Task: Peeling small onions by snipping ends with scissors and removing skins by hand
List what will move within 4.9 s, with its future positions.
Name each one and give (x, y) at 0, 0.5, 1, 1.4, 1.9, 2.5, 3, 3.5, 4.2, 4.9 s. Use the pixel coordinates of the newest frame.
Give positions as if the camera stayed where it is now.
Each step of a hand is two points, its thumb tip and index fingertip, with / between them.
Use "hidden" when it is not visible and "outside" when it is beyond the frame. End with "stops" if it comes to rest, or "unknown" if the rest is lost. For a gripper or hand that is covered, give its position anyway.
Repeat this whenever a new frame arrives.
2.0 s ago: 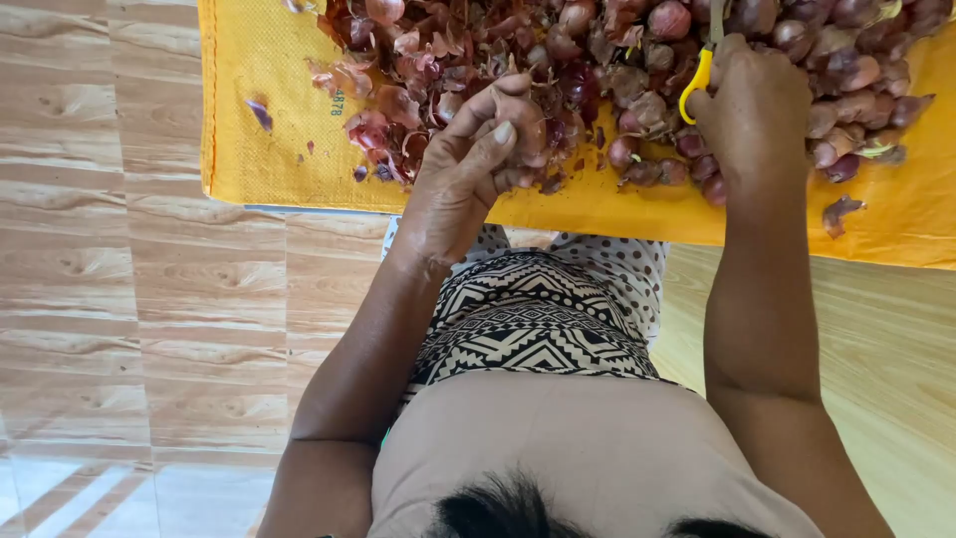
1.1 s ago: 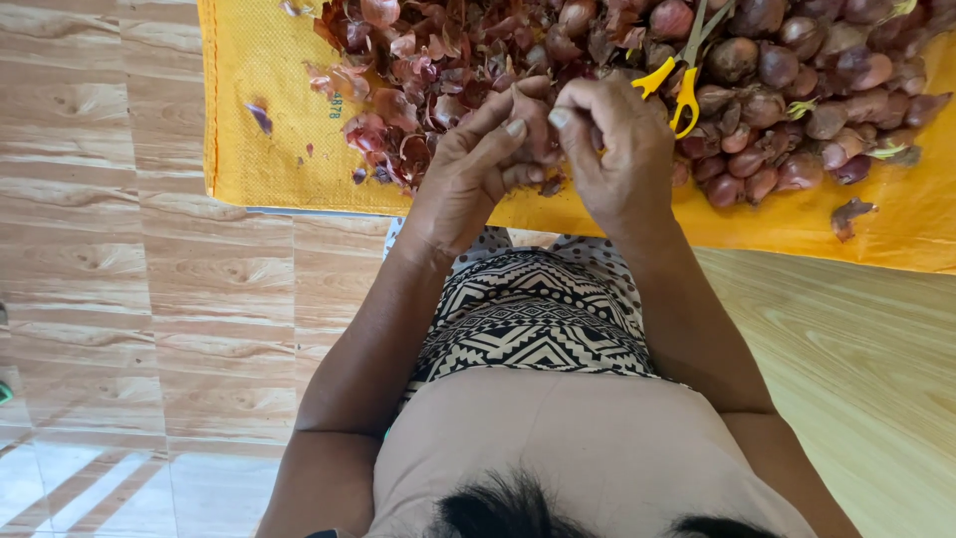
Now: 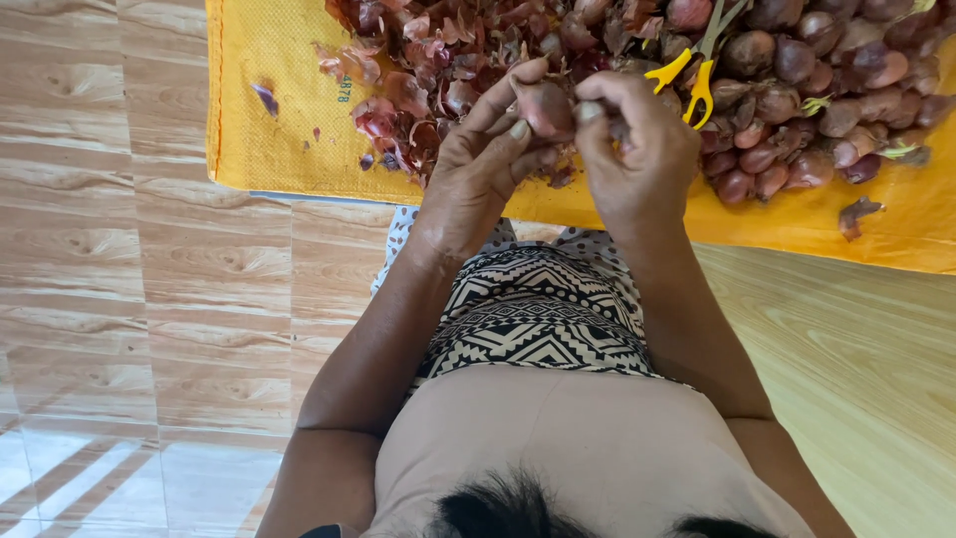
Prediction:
yellow-handled scissors: (702, 55) (702, 55) (702, 55) (702, 55) (706, 51) (713, 63) (714, 91) (647, 102) (621, 130) (604, 91)
small brownish-red onion: (547, 109) (545, 121) (537, 111) (552, 109) (526, 110) (544, 144) hidden hidden (552, 54) (525, 45)
left hand: (532, 135)/(531, 64) (502, 106)/(530, 98) (492, 97)/(522, 76) (519, 117)/(538, 72) (491, 111)/(527, 69) (552, 102)/(565, 114) (722, 83)/(689, 108) (666, 93)/(646, 139) (530, 75)/(535, 10) (489, 39)/(524, 0)
right hand: (588, 106)/(582, 87) (530, 145)/(559, 88) (565, 148)/(580, 115) (668, 84)/(671, 69) (683, 72)/(718, 72) (718, 77)/(729, 52) (718, 106)/(719, 68) (635, 159)/(683, 98) (601, 206)/(648, 121) (585, 162)/(628, 68)

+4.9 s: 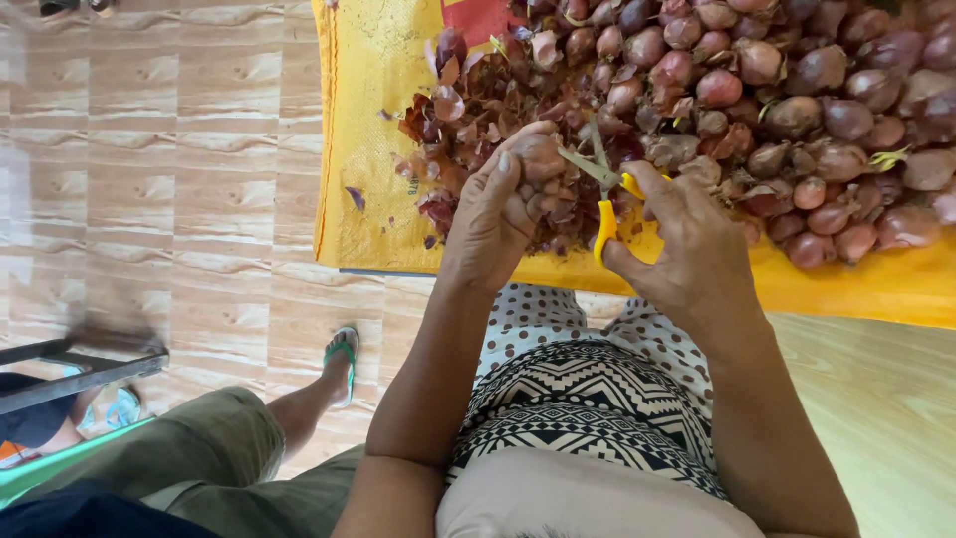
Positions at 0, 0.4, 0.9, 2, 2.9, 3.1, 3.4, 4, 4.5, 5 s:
yellow-handled scissors: (611, 184) (605, 192) (612, 189) (601, 214) (602, 199) (585, 219) (596, 203) (580, 217) (605, 191) (644, 185)
small brownish-red onion: (539, 155) (540, 152) (538, 157) (532, 166) (540, 185) (542, 179) (540, 186) (541, 178) stops
left hand: (507, 156)/(538, 122) (517, 164)/(531, 120) (517, 166)/(532, 125) (502, 144)/(549, 143) (508, 149)/(560, 180) (507, 149)/(567, 183) (506, 148)/(556, 177) (511, 145)/(567, 184) (510, 146)/(547, 192) (498, 148)/(554, 141)
right hand: (600, 242)/(629, 164) (611, 245)/(630, 168) (619, 244)/(640, 166) (628, 253)/(627, 200) (606, 249)/(627, 186) (593, 270)/(613, 198) (606, 244)/(624, 188) (589, 255)/(605, 201) (616, 227)/(630, 179) (654, 220)/(658, 185)

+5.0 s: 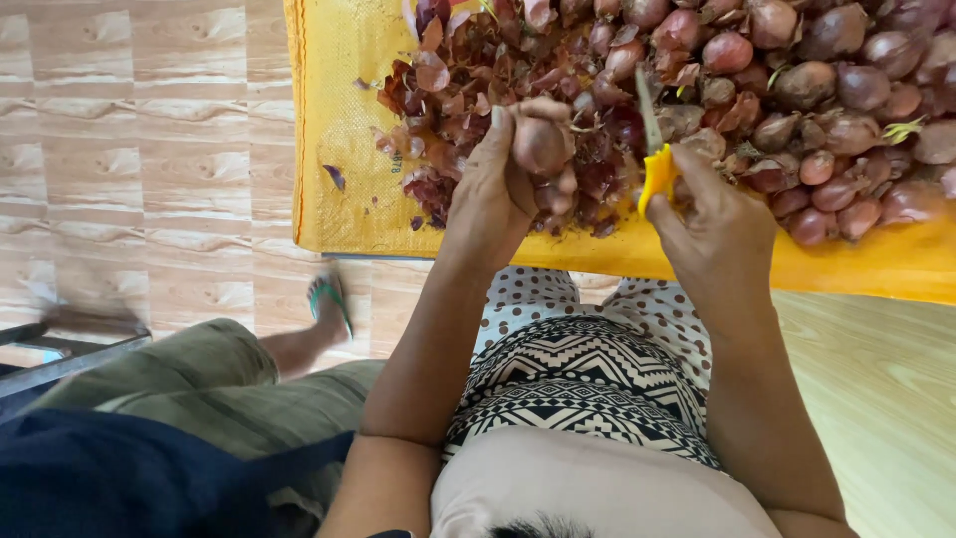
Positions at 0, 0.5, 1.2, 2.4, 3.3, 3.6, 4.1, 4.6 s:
yellow-handled scissors: (656, 151) (723, 220) (798, 282) (828, 265) outside outside outside outside
left hand: (497, 110)/(559, 102) (522, 68)/(538, 87) unknown
right hand: (664, 189)/(671, 151) (688, 266)/(706, 229) (767, 330)/(777, 285) (763, 253)/(800, 237) outside outside outside outside

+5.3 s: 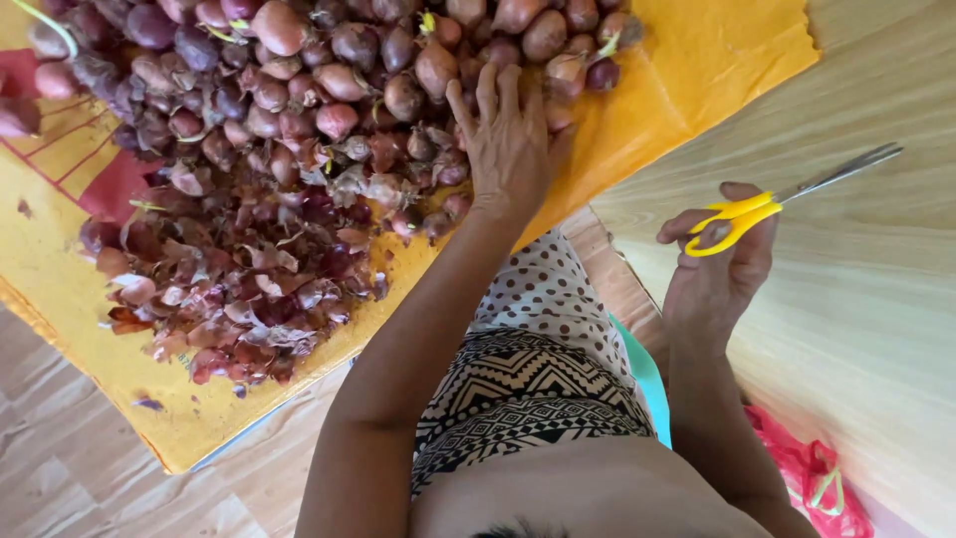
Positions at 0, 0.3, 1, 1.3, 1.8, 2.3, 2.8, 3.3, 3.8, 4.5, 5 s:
yellow-handled scissors: (774, 200) (538, 205) (242, 354) (241, 354) (252, 351) (245, 360) (240, 345) (253, 339) (249, 322) (276, 317) (263, 319)
small pinkish-red onion: (557, 115) (348, 163) (121, 379) (118, 387) (116, 395) (111, 392) (131, 391) (130, 397) (137, 387) (151, 335) (139, 346)
left hand: (564, 121)/(529, 85) (318, 163)/(343, 108) (92, 380)/(143, 330) (99, 396)/(153, 334) (90, 420)/(157, 334) (65, 402)/(151, 332) (56, 396)/(192, 341) (48, 390)/(204, 348) (72, 372)/(195, 340) (177, 339)/(149, 292) (196, 348)/(131, 311)
right hand: (715, 221)/(725, 189) (510, 266)/(518, 207) (284, 382)/(234, 328) (282, 379)/(237, 335) (290, 391)/(254, 335) (271, 412)/(262, 372) (286, 372)/(239, 321) (296, 358)/(259, 323) (290, 350)/(254, 318) (317, 365)/(288, 305) (301, 346)/(258, 297)

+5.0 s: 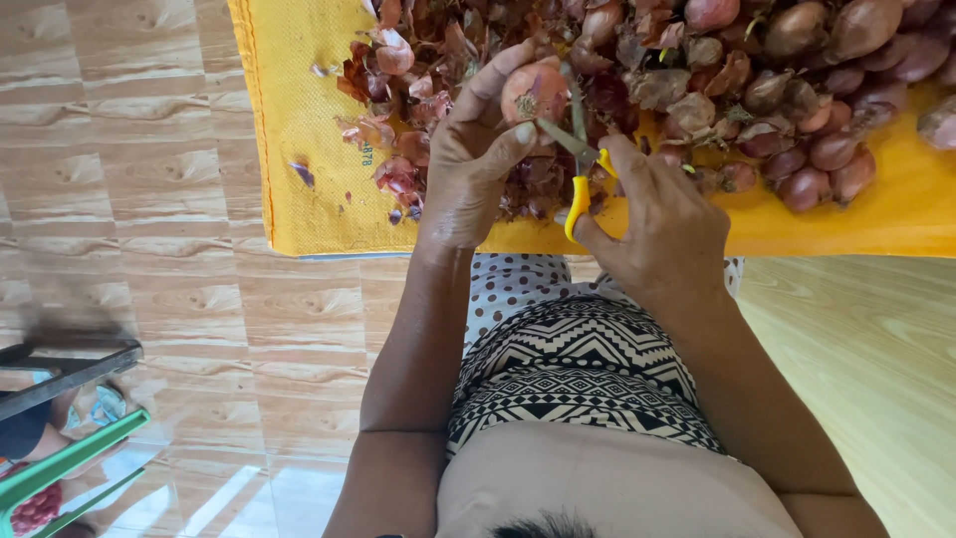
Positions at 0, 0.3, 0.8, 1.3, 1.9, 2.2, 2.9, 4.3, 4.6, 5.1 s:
yellow-handled scissors: (586, 155) (579, 147) (576, 146) (615, 133) (551, 167) (527, 170) (528, 167) (553, 157) stops
small pinkish-red onion: (535, 96) (536, 100) (525, 101) (518, 101) (471, 115) (472, 116) (483, 123) (491, 101) stops
left hand: (543, 138)/(521, 52) (551, 153)/(522, 54) (550, 143)/(513, 60) (529, 138)/(511, 52) (442, 103)/(473, 74) (463, 128)/(463, 79) (487, 154)/(469, 113) (466, 110)/(476, 53) (478, 117)/(485, 62) (448, 103)/(487, 57)
right hand: (587, 207)/(614, 131) (593, 189)/(611, 122) (602, 182)/(610, 128) (589, 198)/(611, 133) (549, 225)/(570, 154) (529, 240)/(533, 165) (522, 238)/(521, 175) (567, 205)/(582, 137) (568, 209)/(572, 146) (571, 204)/(578, 140)

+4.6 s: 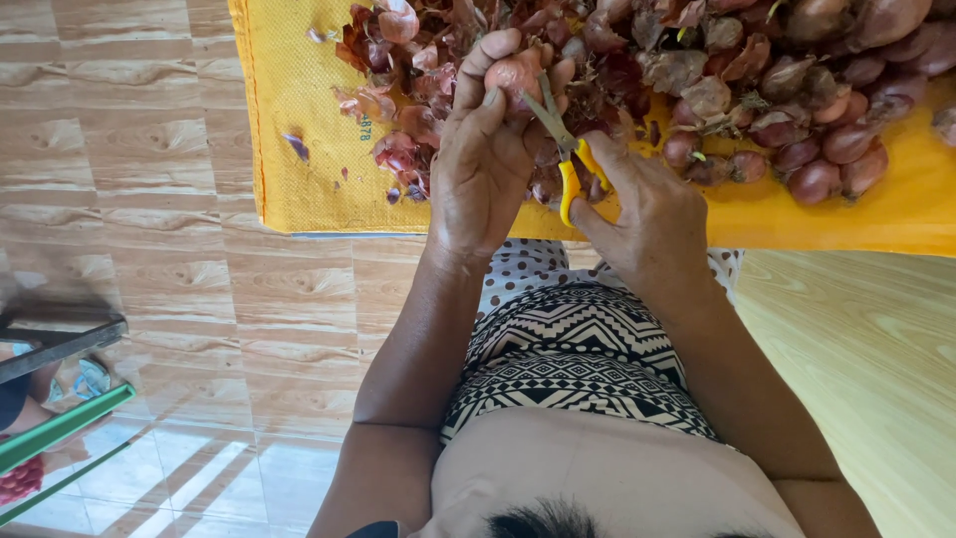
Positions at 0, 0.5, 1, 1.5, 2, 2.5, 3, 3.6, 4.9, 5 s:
yellow-handled scissors: (568, 145) (571, 144) (570, 146) (578, 145) (567, 150) (572, 151) (594, 135) (578, 150) stops
small pinkish-red onion: (514, 81) (508, 76) (517, 81) (515, 87) (511, 84) (506, 84) (520, 94) (526, 86) (518, 97) (518, 102)
left hand: (496, 96)/(506, 37) (465, 80)/(507, 32) (471, 83)/(519, 45) (487, 87)/(519, 36) (479, 84)/(503, 31) (468, 82)/(500, 32) (480, 83)/(518, 34) (487, 81)/(523, 28) (487, 92)/(518, 47) (478, 84)/(526, 47)
right hand: (582, 199)/(591, 132) (586, 194)/(598, 126) (588, 190)/(599, 132) (589, 200)/(606, 133) (583, 208)/(598, 140) (587, 206)/(599, 140) (605, 181)/(618, 125) (586, 212)/(606, 140) (604, 202)/(609, 142) (608, 195)/(610, 140)

